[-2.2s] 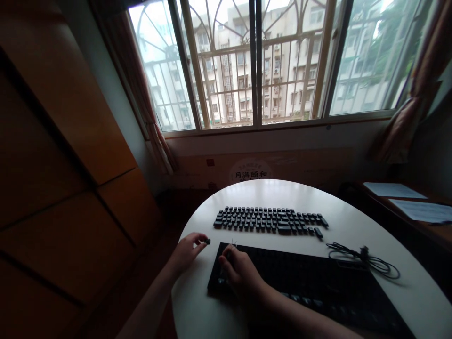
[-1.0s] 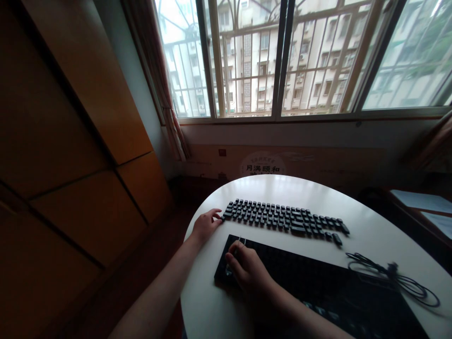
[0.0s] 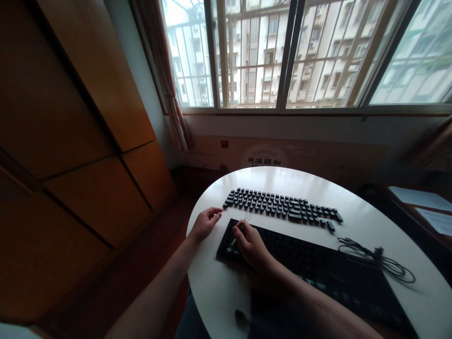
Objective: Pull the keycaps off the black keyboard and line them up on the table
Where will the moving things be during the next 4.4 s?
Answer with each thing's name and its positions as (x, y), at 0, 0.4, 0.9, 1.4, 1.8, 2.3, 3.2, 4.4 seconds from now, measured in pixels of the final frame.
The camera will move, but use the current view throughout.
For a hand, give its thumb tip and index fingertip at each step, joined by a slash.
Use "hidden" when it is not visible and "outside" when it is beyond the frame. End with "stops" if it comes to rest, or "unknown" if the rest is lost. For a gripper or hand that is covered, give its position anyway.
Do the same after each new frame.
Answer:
small black keycap: hidden hidden hidden hidden hidden hidden (223, 222) (228, 206)
wire keycap puller: (244, 224) (236, 232) (239, 228) hidden hidden hidden (236, 230) (233, 242)
left hand: (221, 214)/(222, 212) (221, 240)/(223, 240) (228, 255)/(230, 249) (225, 252)/(228, 249) (229, 252)/(229, 251) (228, 251)/(228, 250) (222, 223)/(222, 222) (227, 208)/(230, 203)
right hand: (234, 229)/(235, 235) (230, 236)/(232, 241) (230, 235)/(233, 241) (225, 247)/(228, 250) (226, 247)/(230, 249) (225, 248)/(229, 248) (228, 241)/(229, 244) (223, 252)/(228, 254)

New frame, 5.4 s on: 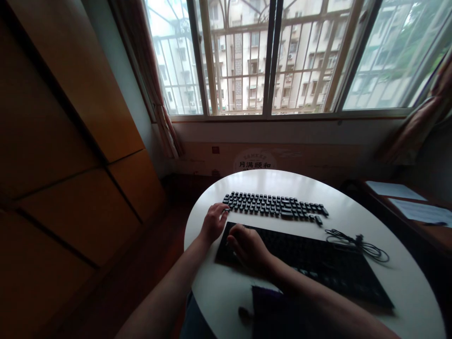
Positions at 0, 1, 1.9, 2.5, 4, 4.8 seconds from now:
small black keycap: hidden hidden hidden hidden (230, 247) (235, 210)
wire keycap puller: hidden (248, 238) hidden hidden (253, 238) (262, 235)
left hand: (225, 212)/(229, 209) (234, 260)/(236, 253) (234, 257)/(237, 253) (235, 256)/(238, 252) (227, 250)/(230, 245) (232, 213)/(232, 211)
right hand: (230, 238)/(232, 240) (238, 248)/(240, 251) (238, 251)/(240, 254) (237, 250)/(239, 251) (244, 242)/(246, 246) (257, 234)/(258, 237)

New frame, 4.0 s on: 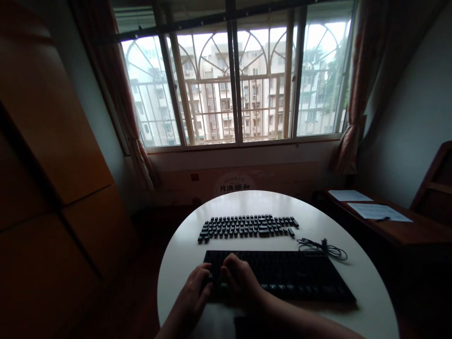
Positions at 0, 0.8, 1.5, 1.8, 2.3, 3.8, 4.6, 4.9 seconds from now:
small black keycap: (210, 279) (215, 238) stops
wire keycap puller: (232, 263) (241, 258) (249, 255) (249, 256) (249, 256) (246, 251) (246, 245) (248, 243)
left hand: (207, 284)/(211, 277) (212, 241)/(213, 239) (215, 244)/(218, 240) (213, 242)/(216, 239) (212, 242)/(215, 238) (240, 264)/(243, 249) (239, 258)/(238, 252) (243, 254)/(236, 254)
right hand: (223, 269)/(226, 273) (237, 258)/(238, 261) (237, 255)/(238, 259) (236, 256)/(238, 260) (236, 257)/(238, 261) (236, 260)/(247, 265) (237, 248)/(242, 253) (241, 244)/(244, 251)

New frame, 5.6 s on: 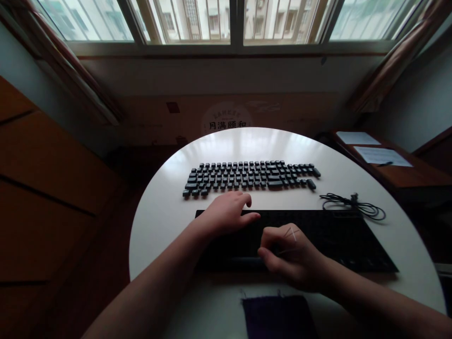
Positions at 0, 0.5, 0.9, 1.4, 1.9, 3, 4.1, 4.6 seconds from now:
black spacebar keycap: (244, 261) (244, 261) (244, 261) (240, 261) (252, 244) (248, 252) (241, 194) (231, 191)
wire keycap puller: (284, 241) (270, 240) (269, 276) (279, 268) (291, 238) (288, 230) (330, 197) (312, 211)
left hand: (257, 217)/(249, 209) (258, 221)/(253, 212) (259, 222)/(252, 213) (259, 222)/(252, 213) (259, 216)/(253, 212) (232, 260)/(231, 257) (227, 203)/(221, 201) (221, 194)/(221, 191)
right hand: (257, 254)/(271, 264) (251, 253)/(263, 261) (250, 275)/(268, 283) (252, 268)/(266, 278) (266, 236)/(275, 250) (260, 240)/(271, 251) (320, 187)/(317, 205) (296, 203)/(301, 218)

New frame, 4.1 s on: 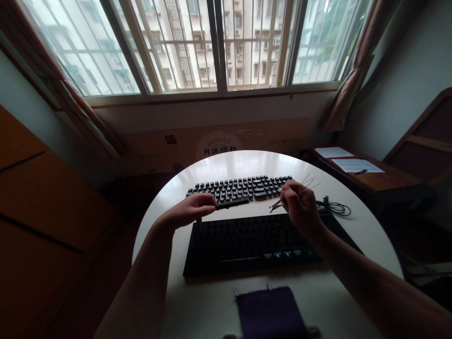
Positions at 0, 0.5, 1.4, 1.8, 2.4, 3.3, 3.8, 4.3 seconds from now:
black spacebar keycap: (231, 203) (225, 205) (225, 211) (226, 212) (223, 209) stops
wire keycap puller: (291, 195) (282, 208) (279, 209) (278, 211) stops
left hand: (218, 209)/(214, 210) (215, 206)/(215, 204) (214, 215)/(216, 212) (218, 215)/(221, 212) (214, 212)/(218, 210) (216, 212)/(217, 209) (213, 210)/(215, 207) (210, 204)/(212, 202)
right hand: (283, 188)/(284, 202) (269, 203)/(275, 215) (266, 206)/(273, 217) stops

